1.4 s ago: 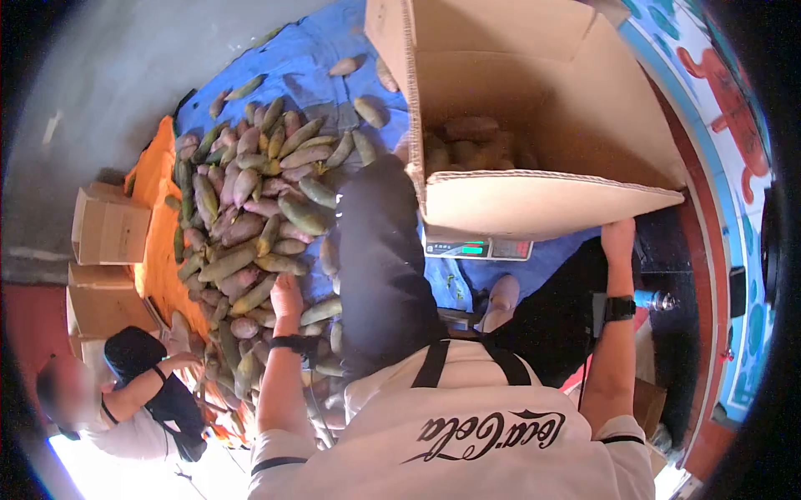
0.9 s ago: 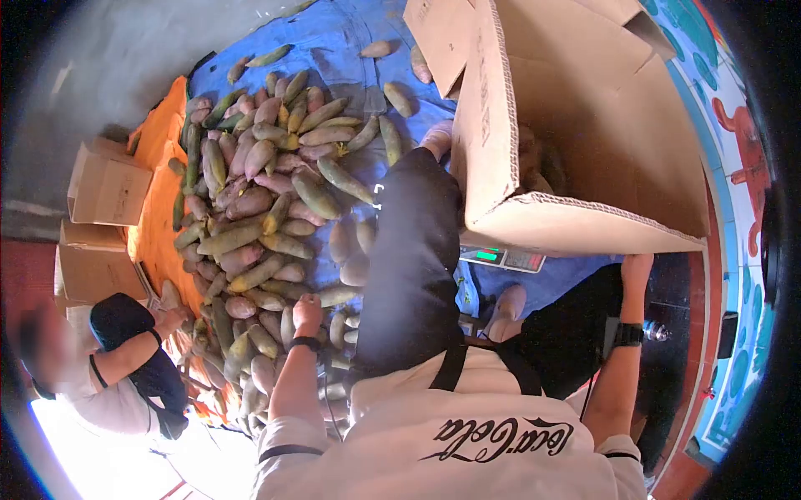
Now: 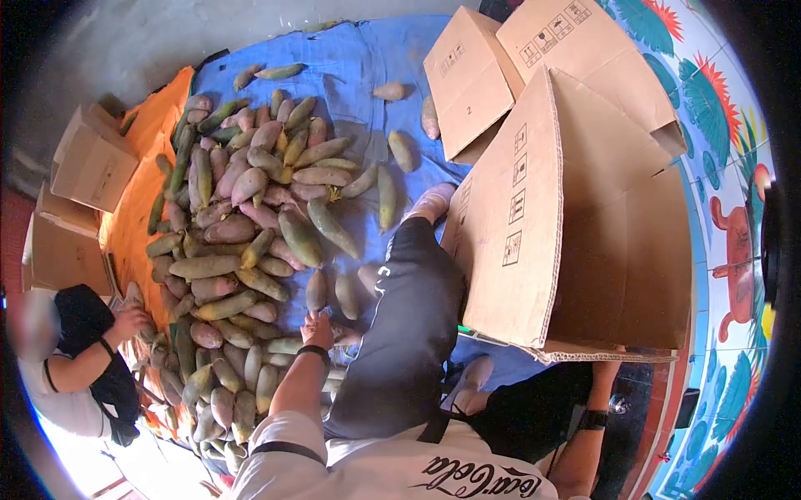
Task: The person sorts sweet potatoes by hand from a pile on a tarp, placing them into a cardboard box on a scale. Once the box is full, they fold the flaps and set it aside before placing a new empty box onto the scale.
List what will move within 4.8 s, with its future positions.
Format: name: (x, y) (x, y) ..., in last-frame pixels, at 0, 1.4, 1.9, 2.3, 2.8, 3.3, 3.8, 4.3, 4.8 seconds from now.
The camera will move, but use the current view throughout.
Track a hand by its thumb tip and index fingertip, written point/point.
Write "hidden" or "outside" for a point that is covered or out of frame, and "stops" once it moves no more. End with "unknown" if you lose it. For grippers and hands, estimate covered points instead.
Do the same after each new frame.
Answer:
large pink-tipped sweet potato: (340, 334) (353, 245) (616, 293) (606, 325) hidden hidden hidden hidden hidden
left hand: (326, 332)/(324, 317) (348, 311)/(296, 257) (581, 337)/(601, 274) (579, 333)/(631, 301) (427, 310)/(420, 274) (312, 324)/(307, 318) (295, 353)/(291, 348) (302, 359)/(295, 352) (275, 361)/(262, 347)
right hand: (603, 341)/(604, 335) (606, 335)/(606, 326) (605, 337)/(605, 330) (605, 337)/(605, 330) (604, 337)/(603, 331) (605, 337)/(606, 330) (606, 336)/(608, 330) (625, 339)/(626, 338) (618, 339)/(623, 337)

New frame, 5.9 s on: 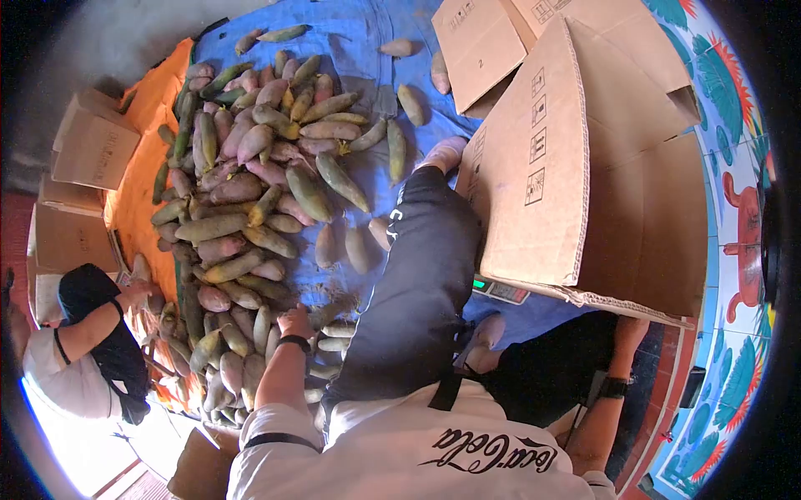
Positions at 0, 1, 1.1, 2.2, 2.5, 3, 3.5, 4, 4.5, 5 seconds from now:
long greenish sweet potato: (329, 311) (444, 172) (620, 186) hidden hidden hidden hidden hidden hidden hidden
left hand: (310, 330)/(297, 309) (404, 229)/(347, 174) (533, 251)/(549, 160) (297, 272)/(292, 267) (306, 293)/(298, 284) (321, 268)/(311, 245) (318, 255)/(319, 238) (310, 279)/(311, 269) (296, 304)/(284, 283) (304, 290)/(300, 281)

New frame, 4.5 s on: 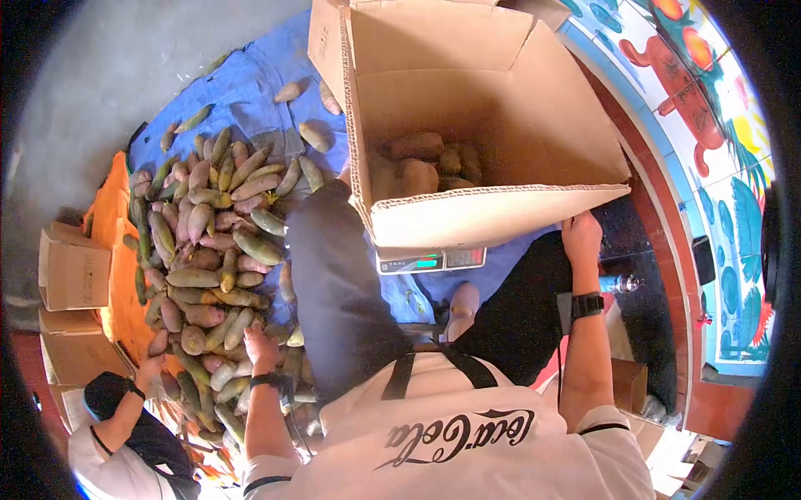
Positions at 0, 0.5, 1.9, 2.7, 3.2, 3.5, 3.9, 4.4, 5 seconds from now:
open cardboard box with sweet potatoes: (473, 135) (473, 135) (439, 136) (430, 121) (457, 125) (464, 123) (470, 128) stops
left hand: (276, 340)/(260, 327) (278, 327)/(272, 321) (496, 222)/(451, 138) (418, 181)/(380, 115) (469, 184)/(400, 107) (460, 190)/(398, 110) (437, 205)/(375, 122) (406, 176)/(363, 102) (373, 99)/(346, 91)
right hand: (568, 210)/(573, 210) (575, 212)/(576, 208) (605, 322)/(603, 322) (569, 402)/(568, 404) (591, 394)/(599, 392) (621, 403)/(634, 398) (637, 423)/(652, 420) (644, 275)/(651, 268) (610, 124)/(598, 134)

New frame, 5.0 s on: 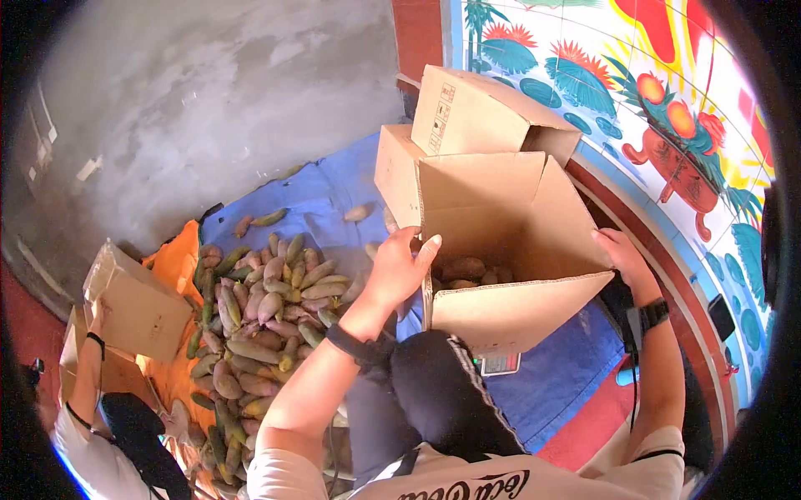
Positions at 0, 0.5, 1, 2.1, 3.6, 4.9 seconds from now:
open cardboard box with sweet potatoes: (507, 250) (492, 256) (536, 291) (618, 442) stops
empty open cardboard box: (666, 494) (666, 494) (666, 494) (666, 494) hidden (597, 200)
left hand: (438, 240)/(421, 232) (435, 250)/(417, 257) (489, 272)/(471, 272) (605, 313)/(599, 312) (439, 304)/(438, 298) (404, 313)/(402, 306)
right hand: (598, 234)/(593, 243) (586, 244)/(591, 247) (644, 325)/(643, 331) (677, 462)/(678, 465) unknown

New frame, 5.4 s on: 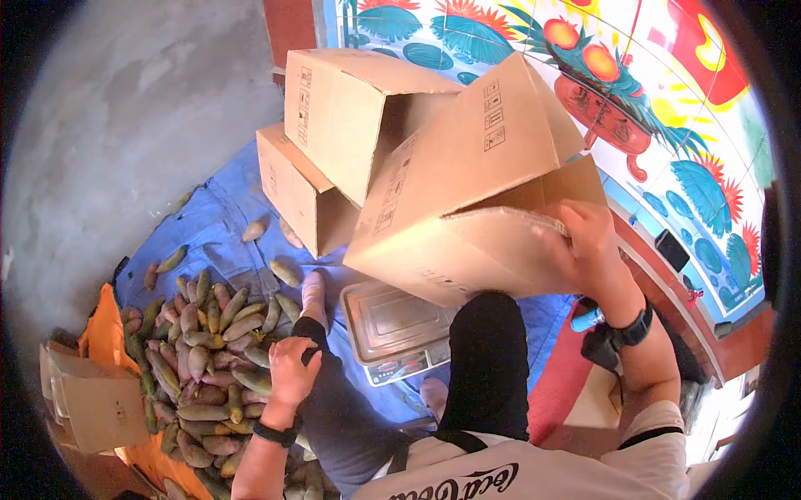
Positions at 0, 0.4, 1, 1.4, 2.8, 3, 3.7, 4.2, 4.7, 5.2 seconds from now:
empty open cardboard box: (476, 194) (482, 195) (496, 235) (462, 246) (419, 225) (419, 232) (415, 242) (404, 235) (408, 242) (410, 253)
left hand: (318, 355)/(313, 347) (321, 353)/(314, 346) (316, 353)/(310, 345) (320, 357)/(310, 346) (379, 329)/(366, 302) (365, 339)/(354, 319) (352, 343)/(340, 318) (367, 340)/(355, 319) (370, 336)/(357, 318) (366, 347)/(350, 326)
right hand: (543, 233)/(547, 219) (548, 197)/(557, 180) (539, 286)/(539, 269) (485, 336)/(489, 329) (424, 297)/(421, 281) (477, 293)/(470, 251) (521, 293)/(547, 244) (505, 300)/(509, 268) (506, 297)/(505, 277) (503, 297)/(506, 280)

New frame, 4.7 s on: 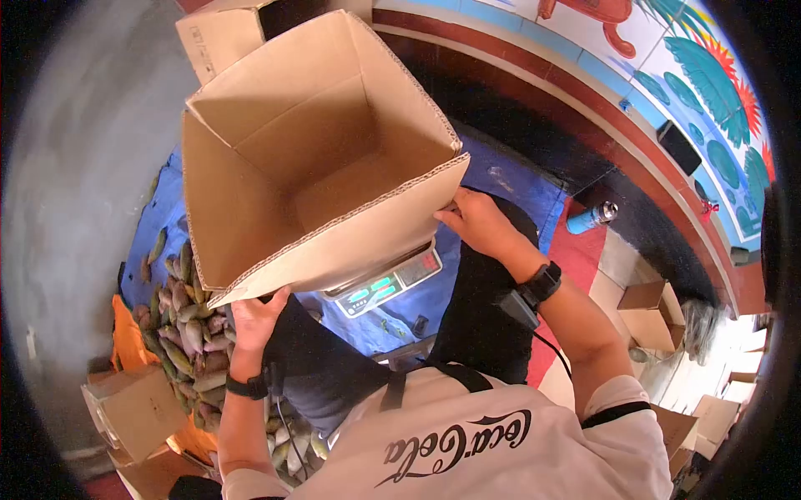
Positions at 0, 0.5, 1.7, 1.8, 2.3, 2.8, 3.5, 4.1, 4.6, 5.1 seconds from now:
empty open cardboard box: (319, 169) (317, 183) (331, 165) (331, 166) (353, 169) (356, 163) (318, 166) (317, 164) (326, 169) (338, 160)
plump pinkish-brown sweet potato: hidden hidden hidden hidden (269, 377) (270, 381) (156, 302) hidden hidden hidden
left hand: (285, 288)/(268, 272) (282, 302)/(262, 283) (223, 327)/(194, 309) (227, 337)/(209, 324) (277, 377)/(270, 378) (289, 388)/(274, 386) (174, 331)/(128, 313) (224, 275)/(222, 267) (204, 323)/(195, 312) (314, 397)/(301, 392)
right hand: (441, 215)/(438, 189) (435, 217)/(439, 193) (482, 174)/(481, 165) (480, 174)/(478, 165) (482, 181)/(490, 181) (481, 182)/(485, 178) (461, 187)/(457, 177) (458, 191)/(452, 181) (463, 190)/(462, 183) (467, 188)/(472, 187)

